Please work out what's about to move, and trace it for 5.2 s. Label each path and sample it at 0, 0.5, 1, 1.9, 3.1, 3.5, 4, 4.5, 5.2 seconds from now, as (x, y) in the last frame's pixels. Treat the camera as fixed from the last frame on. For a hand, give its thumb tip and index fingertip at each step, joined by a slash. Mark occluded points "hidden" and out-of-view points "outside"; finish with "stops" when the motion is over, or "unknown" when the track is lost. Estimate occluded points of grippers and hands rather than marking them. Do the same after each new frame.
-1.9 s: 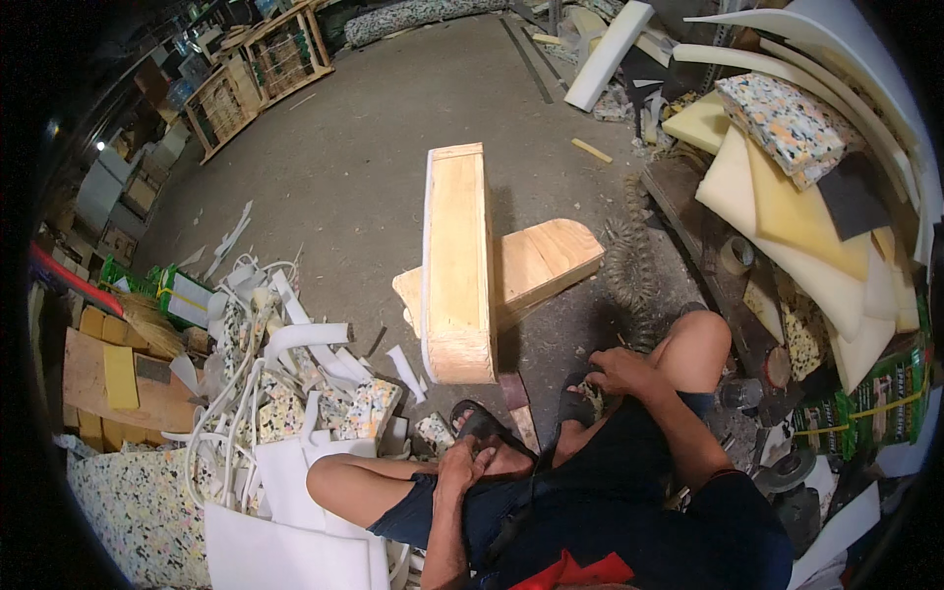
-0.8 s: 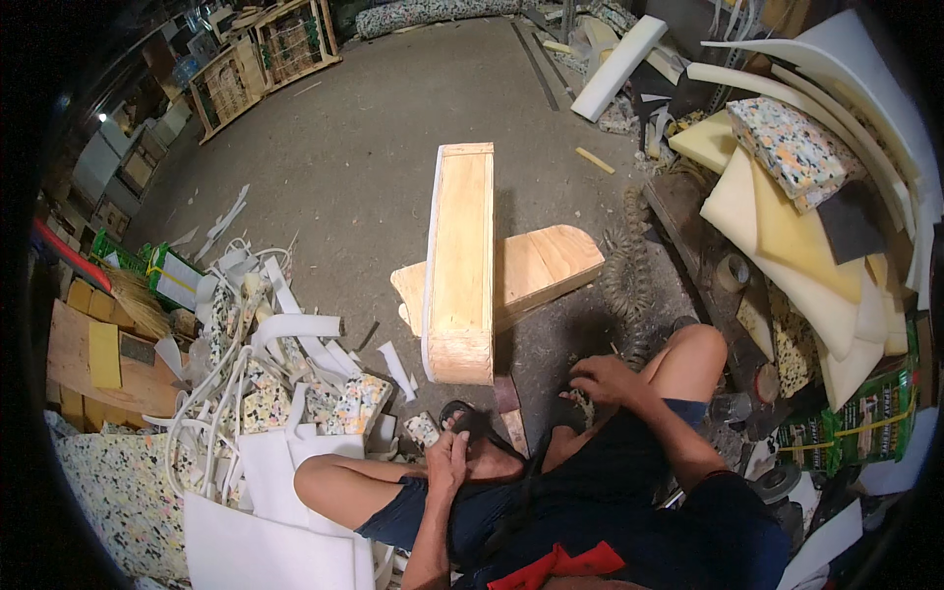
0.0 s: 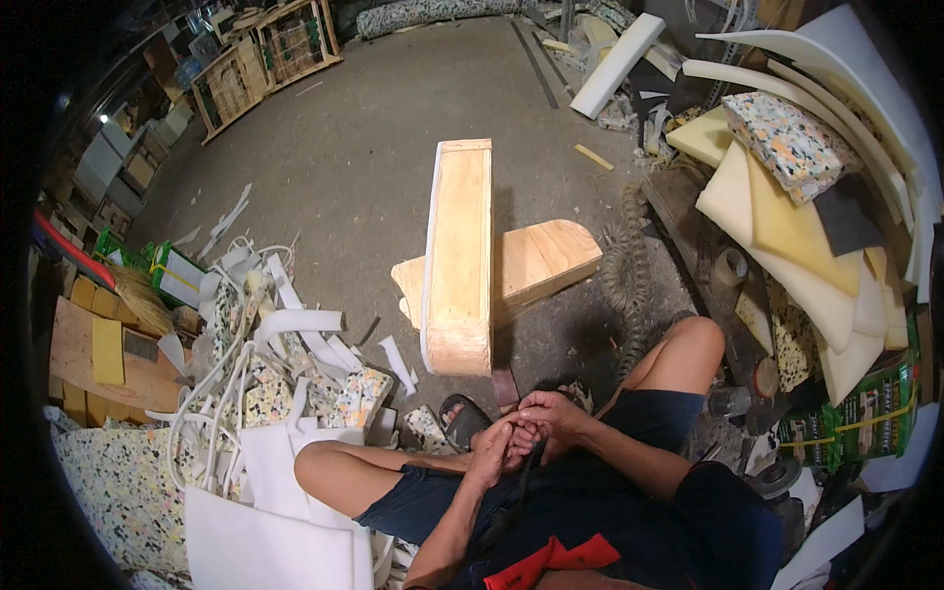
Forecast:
left hand: (508, 424)/(524, 415) (508, 425)/(524, 420) (510, 423)/(523, 418) (516, 427)/(524, 416) (523, 442)/(518, 446) (522, 446)/(522, 445) (529, 450)/(521, 451) stops
right hand: (522, 413)/(518, 412) (523, 417)/(523, 416) (521, 414)/(518, 414) (523, 413)/(519, 414) (587, 339)/(595, 329) (589, 339)/(596, 327) (588, 342)/(596, 332) (589, 340)/(597, 329) (593, 336)/(598, 325)

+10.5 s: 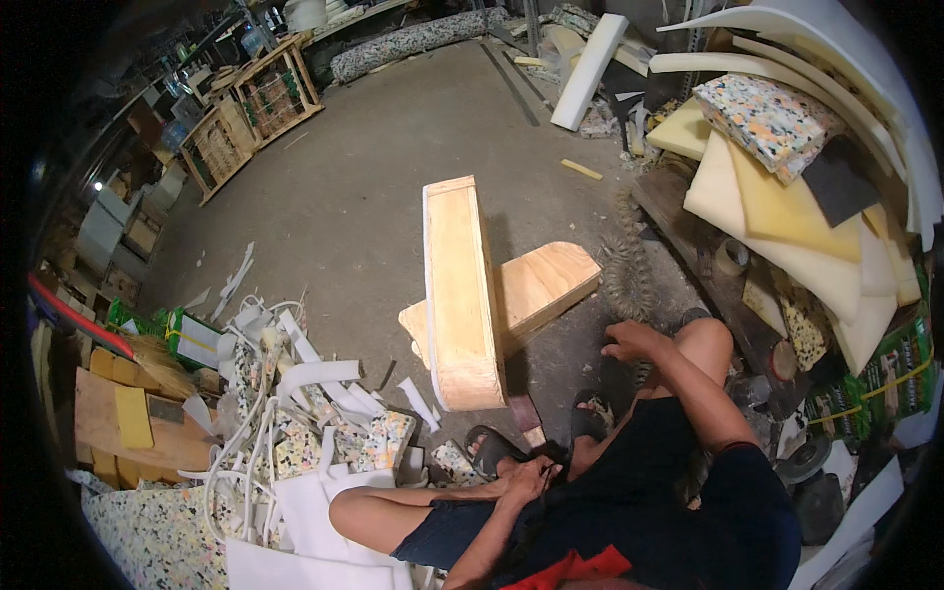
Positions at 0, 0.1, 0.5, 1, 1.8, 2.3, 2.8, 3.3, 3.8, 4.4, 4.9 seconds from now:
left hand: (560, 466)/(551, 467) (560, 467)/(550, 467) (561, 467)/(551, 467) (538, 466)/(537, 470) (552, 467)/(543, 464) (549, 466)/(538, 464) (550, 467)/(538, 470) (546, 453)/(538, 461) (547, 453)/(539, 459) (554, 459)/(542, 452) (557, 461)/(547, 452)
right hand: (604, 352)/(609, 340) (604, 352)/(609, 339) (603, 353)/(608, 341) (555, 426)/(531, 411) (592, 337)/(585, 319) (594, 364)/(598, 349) (596, 363)/(597, 345) stops

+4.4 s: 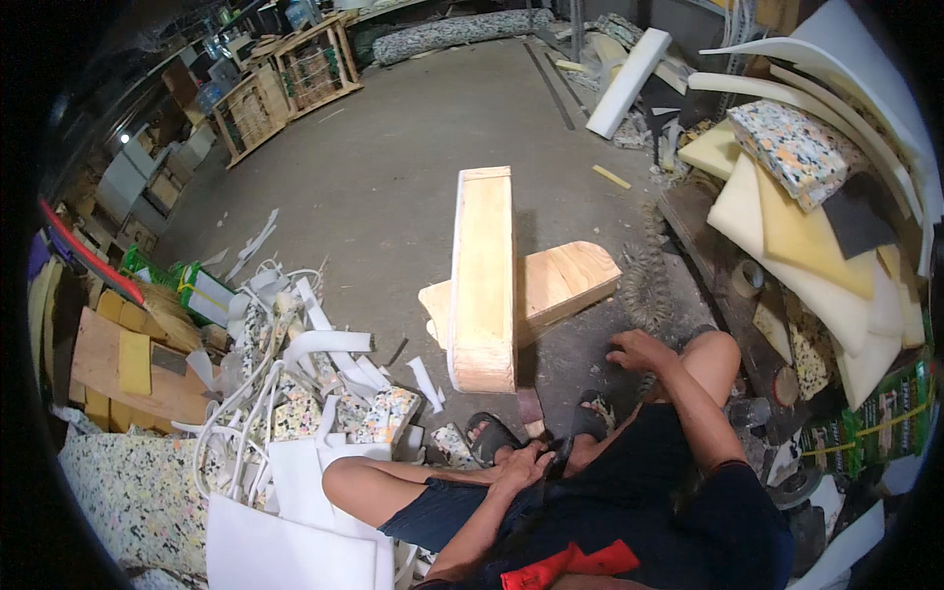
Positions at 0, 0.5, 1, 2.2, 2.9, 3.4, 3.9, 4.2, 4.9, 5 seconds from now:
left hand: (552, 454)/(541, 446) (555, 455)/(546, 446) (553, 457)/(545, 447) (553, 474)/(554, 470) (547, 477)/(560, 469) (557, 466)/(545, 463) (558, 464)/(544, 462) (554, 465)/(536, 461) (558, 473)/(550, 463) (560, 469)/(555, 459)

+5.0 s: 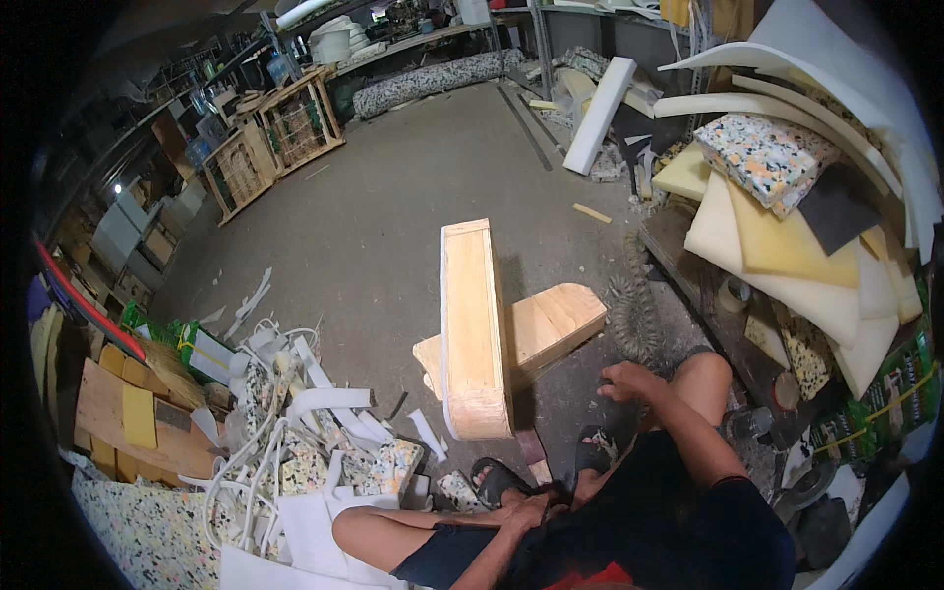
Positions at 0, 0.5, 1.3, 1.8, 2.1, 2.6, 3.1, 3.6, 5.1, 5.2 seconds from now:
left hand: (568, 504)/(562, 495) (534, 498)/(533, 508) (429, 369)/(458, 371) (436, 361)/(468, 349) (448, 375)/(474, 357) (446, 374)/(475, 359) (471, 454)/(475, 462) (482, 453)/(480, 464) (492, 458)/(488, 465) (493, 459)/(489, 464)
right hand: (601, 393)/(605, 379) (611, 388)/(611, 372) (520, 326)/(511, 330) (522, 318)/(488, 327) (531, 328)/(505, 335) (527, 329)/(525, 339) (584, 379)/(591, 380) (588, 402)/(598, 389) stops

